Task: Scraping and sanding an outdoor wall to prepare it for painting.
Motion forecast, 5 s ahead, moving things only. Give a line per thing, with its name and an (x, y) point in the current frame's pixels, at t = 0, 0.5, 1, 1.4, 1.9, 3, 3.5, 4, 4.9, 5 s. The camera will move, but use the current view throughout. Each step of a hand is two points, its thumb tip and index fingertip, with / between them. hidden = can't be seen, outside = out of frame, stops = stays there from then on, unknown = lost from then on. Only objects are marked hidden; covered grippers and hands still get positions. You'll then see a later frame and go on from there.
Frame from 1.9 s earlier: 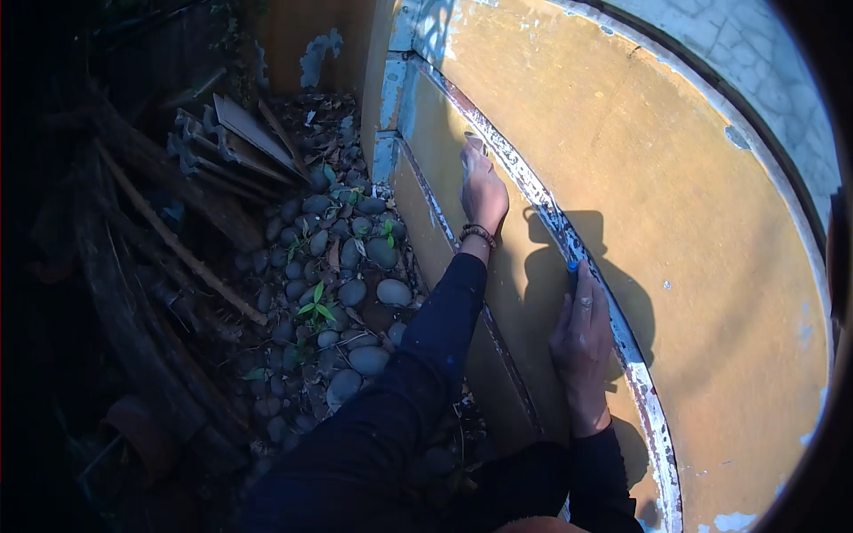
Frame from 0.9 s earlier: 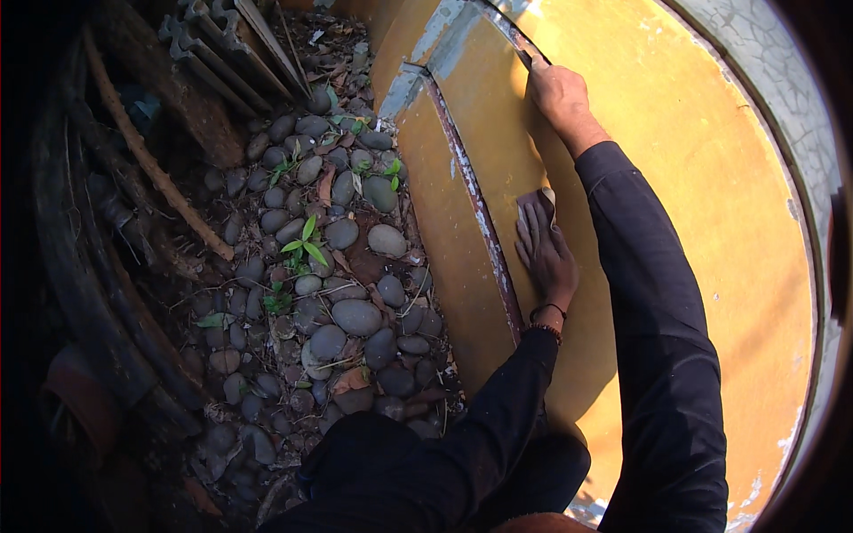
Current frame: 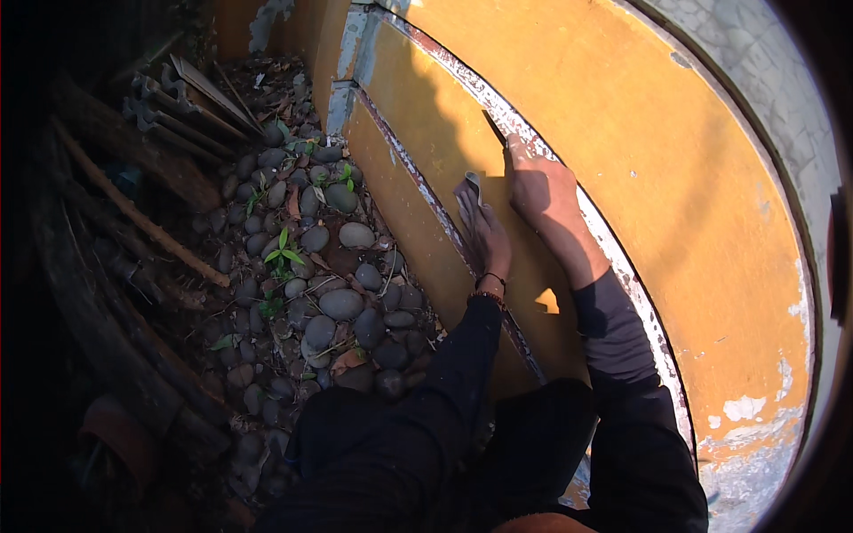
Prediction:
blue-handled paint scraper: (504, 140) (536, 228) (546, 251) (643, 236) (650, 231) (681, 240) (702, 272) (700, 283) (654, 257) (652, 258)
folded sandpaper sheet: (469, 187) (572, 192) (571, 197) (571, 201) (572, 199) (640, 213) (656, 215) (686, 68) (632, 147) (609, 142)
left hand: (486, 206)/(469, 192) (583, 207)/(567, 182) (589, 234)/(582, 211) (587, 224)/(576, 194) (588, 224)/(571, 193) (636, 249)/(645, 207) (610, 233)/(624, 193) (656, 95)/(669, 65) (612, 186)/(613, 142) (599, 186)/(601, 144)
right hand: (525, 173)/(522, 149) (544, 285)/(557, 230) (553, 305)/(583, 249) (633, 277)/(656, 237) (637, 277)/(656, 243) (676, 284)/(694, 257) (687, 313)/(712, 285) (687, 318)/(714, 297) (648, 295)/(668, 264) (647, 297)/(666, 267)

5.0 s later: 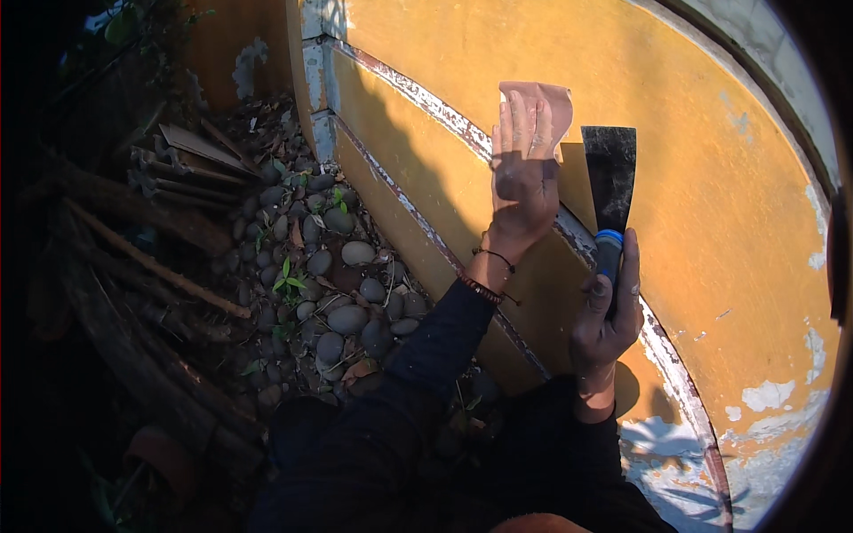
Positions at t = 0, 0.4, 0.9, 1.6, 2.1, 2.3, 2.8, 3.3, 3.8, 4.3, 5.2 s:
blue-handled paint scraper: (609, 227) (604, 224) (583, 234) (547, 237) (535, 248) (540, 249) (524, 253) (523, 258) (441, 263) (415, 224) (433, 245)
folded sandpaper sheet: (540, 107) (555, 222) (484, 262) (413, 197) (409, 192) (398, 200) (443, 255) (493, 311) (444, 271) (459, 285) hidden
left hand: (542, 158)/(530, 111) (567, 242)/(546, 200) (494, 259)/(467, 241) (435, 207)/(423, 204) (423, 204)/(411, 198) (410, 209)/(397, 192) (459, 270)/(456, 254) (503, 332)/(498, 307) (461, 284)/(444, 284) (484, 306)/(474, 311) (484, 306)/(479, 312)
right hand: (610, 275)/(632, 234) (604, 274)/(628, 232) (588, 283)/(611, 239) (558, 275)/(564, 235) (551, 286)/(552, 247) (553, 288)/(556, 249) (545, 289)/(545, 248) (542, 295)/(544, 254) (465, 287)/(456, 258) (430, 245)/(427, 230) (431, 245)/(437, 235)

